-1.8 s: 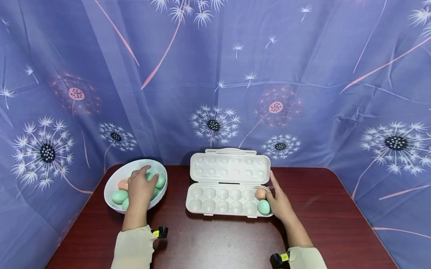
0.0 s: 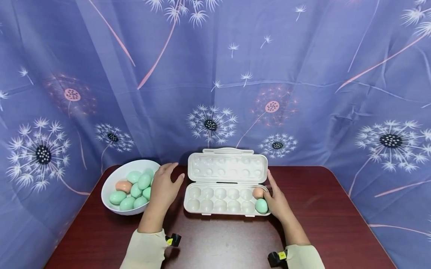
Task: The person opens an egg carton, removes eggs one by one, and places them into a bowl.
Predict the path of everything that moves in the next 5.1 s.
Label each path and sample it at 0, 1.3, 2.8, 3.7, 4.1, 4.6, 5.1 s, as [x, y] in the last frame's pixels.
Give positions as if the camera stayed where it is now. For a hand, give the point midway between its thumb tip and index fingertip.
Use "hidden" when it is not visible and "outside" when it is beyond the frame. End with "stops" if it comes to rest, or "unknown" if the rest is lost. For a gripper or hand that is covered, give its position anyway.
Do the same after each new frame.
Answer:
left hand: [182, 169] [219, 180] [256, 200] [265, 204] stops

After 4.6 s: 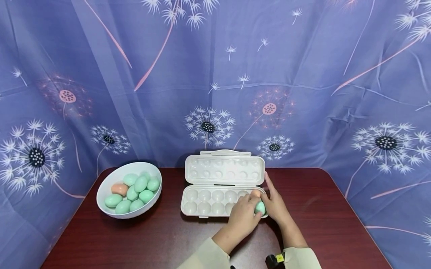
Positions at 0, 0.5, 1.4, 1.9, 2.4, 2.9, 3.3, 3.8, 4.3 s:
mint green egg: [259, 208] [259, 208] [258, 208] [258, 207] [258, 206] [257, 203] [255, 201] [254, 199] [253, 198]
left hand: [263, 206] [263, 205] [262, 207] [262, 207] [262, 206] [261, 203] [260, 201] [259, 199] [257, 198]

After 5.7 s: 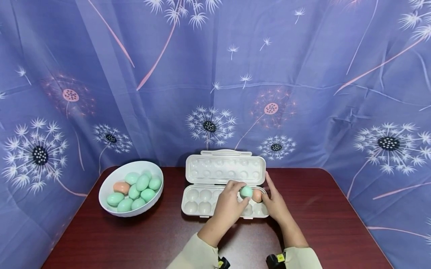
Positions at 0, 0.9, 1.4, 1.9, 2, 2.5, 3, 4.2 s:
mint green egg: [246, 192] [239, 186] [239, 184] [236, 182] [234, 182] [229, 180] [222, 179] [210, 180]
left hand: [250, 191] [243, 186] [243, 183] [239, 181] [238, 181] [233, 179] [226, 178] [213, 179]

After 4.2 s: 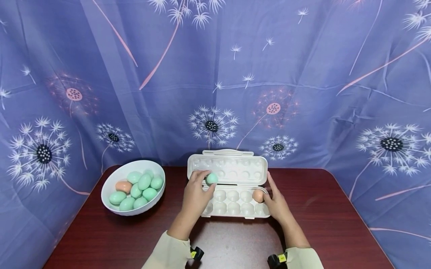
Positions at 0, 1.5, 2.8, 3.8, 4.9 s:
mint green egg: [211, 179] [192, 175] [168, 169] [146, 169] [127, 175]
left hand: [215, 178] [195, 174] [171, 168] [148, 167] [129, 172]

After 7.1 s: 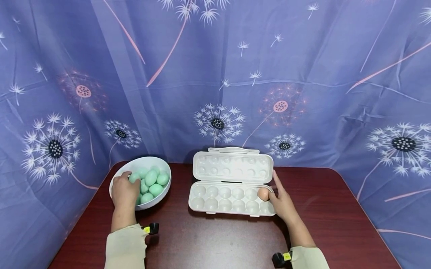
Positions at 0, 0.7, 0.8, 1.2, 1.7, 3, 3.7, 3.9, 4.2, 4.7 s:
left hand: [135, 177] [136, 177] [136, 177] [136, 177] [137, 174] [151, 168] [160, 168] [161, 167] [164, 168] [170, 167]

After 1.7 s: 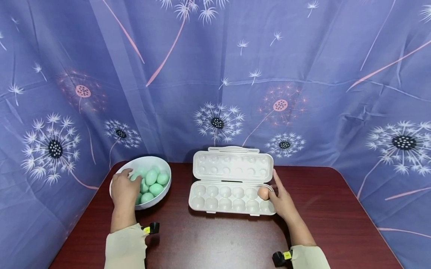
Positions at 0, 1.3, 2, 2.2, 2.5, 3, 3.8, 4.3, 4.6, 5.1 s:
left hand: [137, 174] [151, 168] [160, 167] [161, 167] [164, 167] [170, 167] [181, 170] [188, 171] [192, 172] [198, 174]

